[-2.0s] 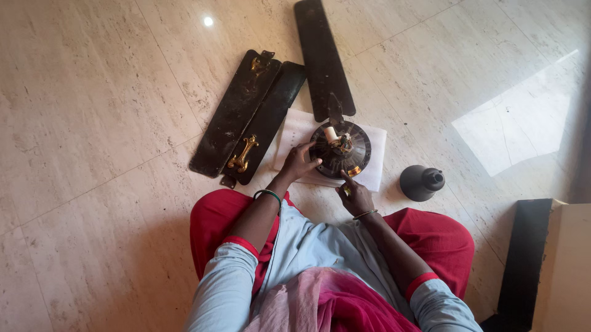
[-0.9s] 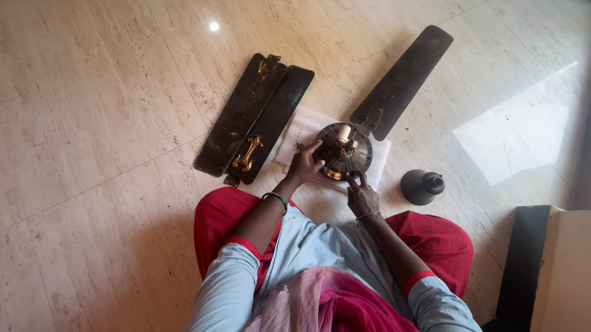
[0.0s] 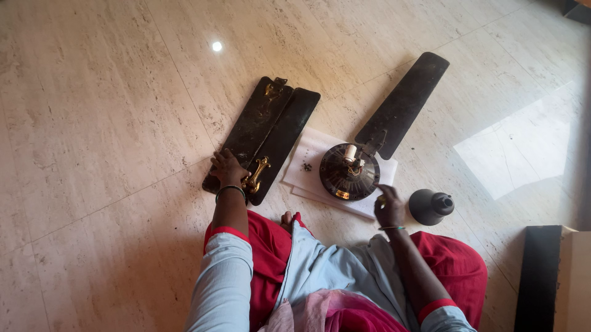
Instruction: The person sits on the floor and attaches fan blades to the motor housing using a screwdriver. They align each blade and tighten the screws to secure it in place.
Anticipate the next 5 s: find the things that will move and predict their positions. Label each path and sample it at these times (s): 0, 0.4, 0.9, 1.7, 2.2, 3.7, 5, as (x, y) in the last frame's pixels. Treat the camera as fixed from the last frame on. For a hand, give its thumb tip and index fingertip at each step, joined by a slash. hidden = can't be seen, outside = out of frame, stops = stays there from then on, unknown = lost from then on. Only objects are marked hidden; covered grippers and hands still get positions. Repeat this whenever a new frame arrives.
dark fan blade with gold bracket: (248, 135) (251, 133) (262, 134) (248, 192) (231, 159) (236, 155) (195, 160)
yellow-handled screwdriver: hidden (537, 221) (464, 226) (355, 213) (321, 214) (328, 216) hidden
left hand: (249, 174)/(224, 148) (251, 178)/(225, 147) (238, 154)/(232, 151) (204, 199)/(206, 200) (232, 194)/(234, 180) (244, 166)/(245, 164) (236, 166)/(230, 165)
right hand: (381, 199)/(376, 185) (577, 219)/(565, 196) (469, 205)/(474, 195) (358, 172)/(336, 181) (324, 186)/(322, 191) (309, 212)/(311, 206) (305, 171)/(305, 165)

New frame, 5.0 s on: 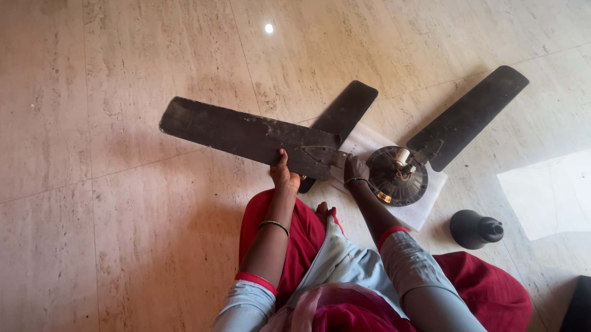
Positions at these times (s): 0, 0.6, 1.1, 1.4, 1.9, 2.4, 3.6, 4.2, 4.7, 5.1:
dark fan blade with gold bracket: (251, 136) (261, 138) (254, 128) (255, 128) (252, 125) (256, 127) (257, 122) stops
left hand: (284, 149)/(277, 147) (291, 149)/(281, 147) (294, 147)/(285, 142) (295, 150)/(285, 144) (296, 150)/(285, 145) (297, 150)/(286, 144) stops
right hand: (350, 167)/(351, 160) (346, 169)/(347, 162) (390, 220)/(391, 218) (393, 214)/(393, 209) stops

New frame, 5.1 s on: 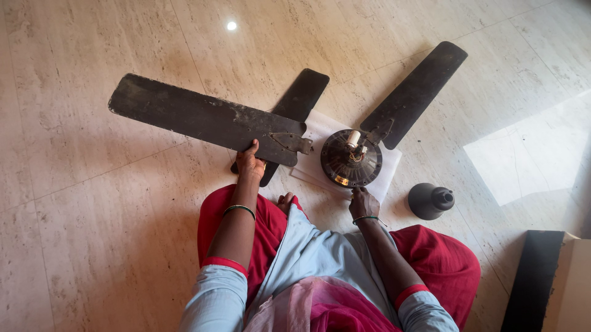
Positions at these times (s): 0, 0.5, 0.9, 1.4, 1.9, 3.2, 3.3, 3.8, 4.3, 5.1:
dark fan blade with gold bracket: (209, 119) (209, 121) (214, 115) (222, 119) (229, 118) (235, 130) (235, 129) (235, 130) (233, 130) (234, 135)
left hand: (257, 141)/(247, 137) (258, 141)/(246, 136) (261, 137)/(247, 132) (268, 136)/(254, 134) (273, 140)/(257, 136) (279, 149)/(260, 146) (279, 149)/(259, 146) (279, 150)/(259, 147) (278, 147)/(259, 145) (275, 152)/(265, 149)
right hand: (355, 198)/(354, 193) (355, 199)/(353, 191) (356, 200)/(353, 193) (361, 191)/(362, 189) (352, 188)/(355, 184) (325, 147)/(324, 146) (325, 148)/(323, 148) (318, 148)/(321, 145) stops

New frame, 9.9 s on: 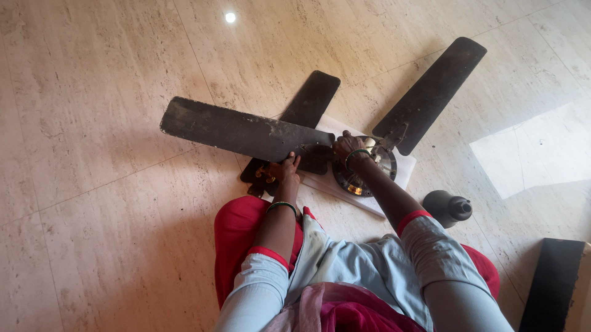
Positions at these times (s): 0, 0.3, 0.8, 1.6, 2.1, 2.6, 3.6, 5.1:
yellow-handled screwdriver: hidden hidden (342, 147) (353, 138) (350, 142) (351, 143) (346, 142) (343, 141)
right hand: (342, 151)/(339, 150) (342, 152)/(340, 146) (340, 146)/(344, 142) (345, 134)/(352, 131) (348, 140)/(350, 138) (351, 143)/(351, 138) (347, 133)/(344, 117) (344, 134)/(340, 125)

